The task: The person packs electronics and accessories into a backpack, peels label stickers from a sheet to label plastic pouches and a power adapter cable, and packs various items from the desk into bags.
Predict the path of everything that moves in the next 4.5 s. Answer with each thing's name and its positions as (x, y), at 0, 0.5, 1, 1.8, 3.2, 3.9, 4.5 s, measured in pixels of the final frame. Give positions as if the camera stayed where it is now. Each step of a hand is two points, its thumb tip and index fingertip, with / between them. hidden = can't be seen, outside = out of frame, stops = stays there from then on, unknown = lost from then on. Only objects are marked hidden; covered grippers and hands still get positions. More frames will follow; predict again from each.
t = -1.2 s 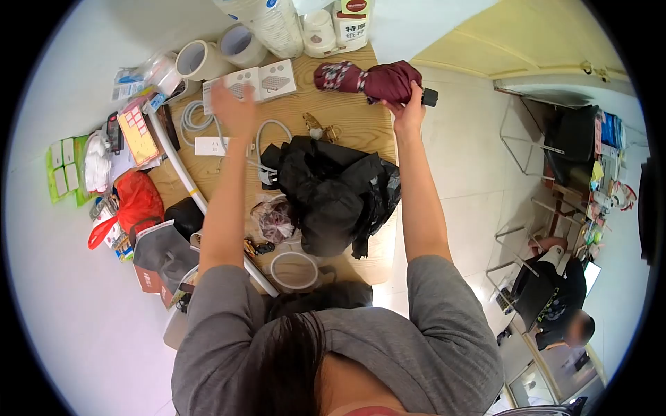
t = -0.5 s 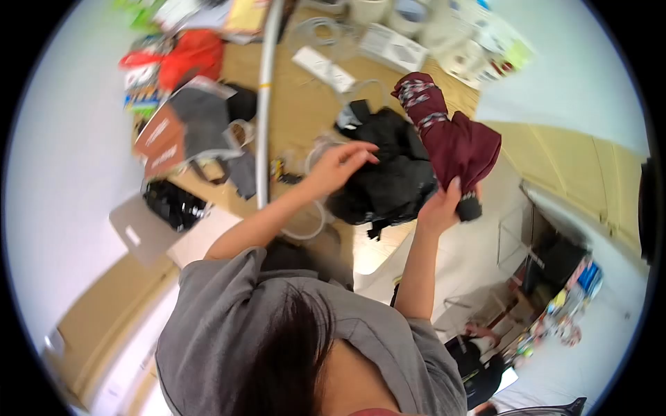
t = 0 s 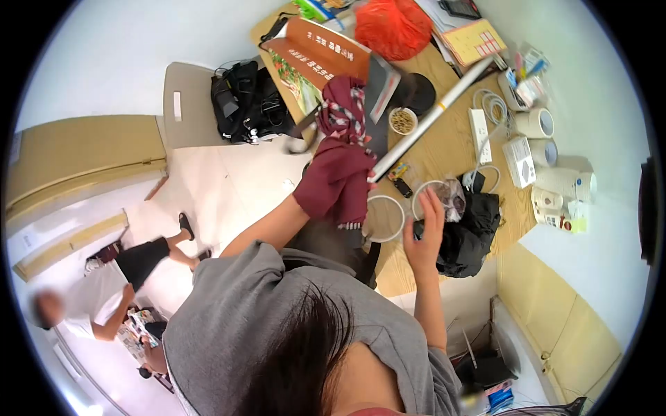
maroon folded umbrella: (341, 156) (323, 162) (464, 272) (532, 207) stops
printed tote bag with brown sides: (328, 71) (328, 71) (326, 98) (315, 92) (334, 106) outside outside
left hand: (355, 149)/(369, 146) (299, 164)/(313, 140) (330, 124)/(347, 100) (328, 137)/(350, 121) (292, 133)/(299, 95) (228, 33)/(232, 45) (255, 29)/(252, 37)
right hand: (411, 220)/(420, 196) (302, 170)/(314, 158) (449, 276)/(457, 272) (527, 218)/(538, 218) (338, 135)/(356, 124) (273, 37)/(281, 39) (264, 67)/(274, 63)

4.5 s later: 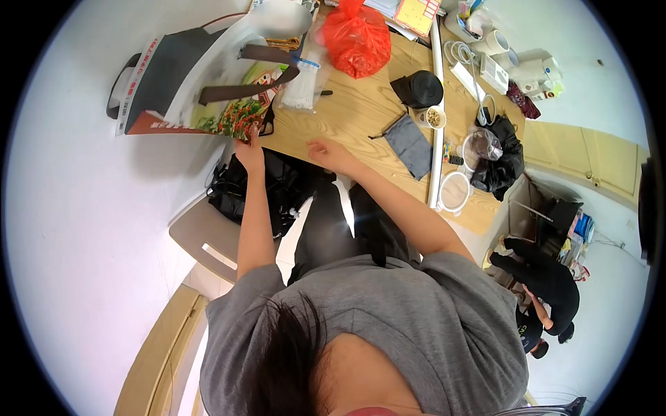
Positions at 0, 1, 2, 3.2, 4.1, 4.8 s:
printed tote bag with brown sides: (203, 85) (205, 74) (228, 80) stops
gray drawstring pouch: (410, 145) (410, 145) (410, 145) (386, 139) (401, 131) (401, 131)
dark toy car: (456, 160) (456, 160) (456, 160) (452, 158) (440, 169) (437, 168)
crumpled black bag: (499, 158) (499, 158) (499, 158) (499, 158) (503, 157) (468, 200)
left hand: (252, 125)/(247, 134) (246, 133)/(245, 146) (341, 161)/(332, 149) (375, 114)/(365, 116) (454, 168)/(461, 155) (483, 119)/(487, 118)
right hand: (310, 156)/(309, 145) (300, 82)/(305, 76) (434, 193)/(445, 179) (457, 163)/(461, 155) (513, 168)/(536, 172) (483, 225)/(486, 217)

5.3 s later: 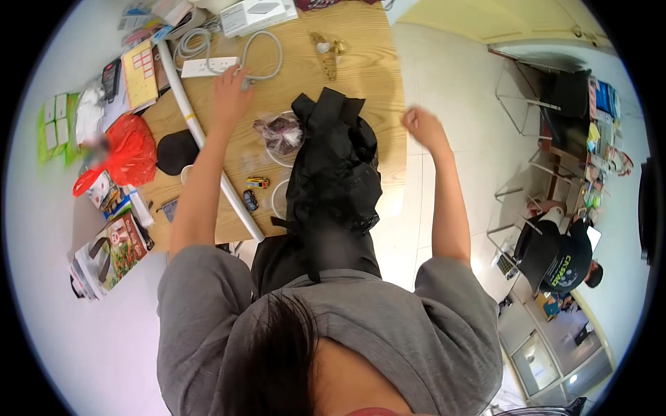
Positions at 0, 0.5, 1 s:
clear plastic bag with dark red contents: (280, 133) (257, 139) (217, 141)
amber hair claw clip: (328, 54) (288, 69) (224, 104)
left hand: (248, 86)/(247, 69) (261, 153)/(239, 130) (278, 184)/(266, 172)
right hand: (403, 119)/(406, 116) (282, 67)/(293, 59) (285, 124)/(283, 103)

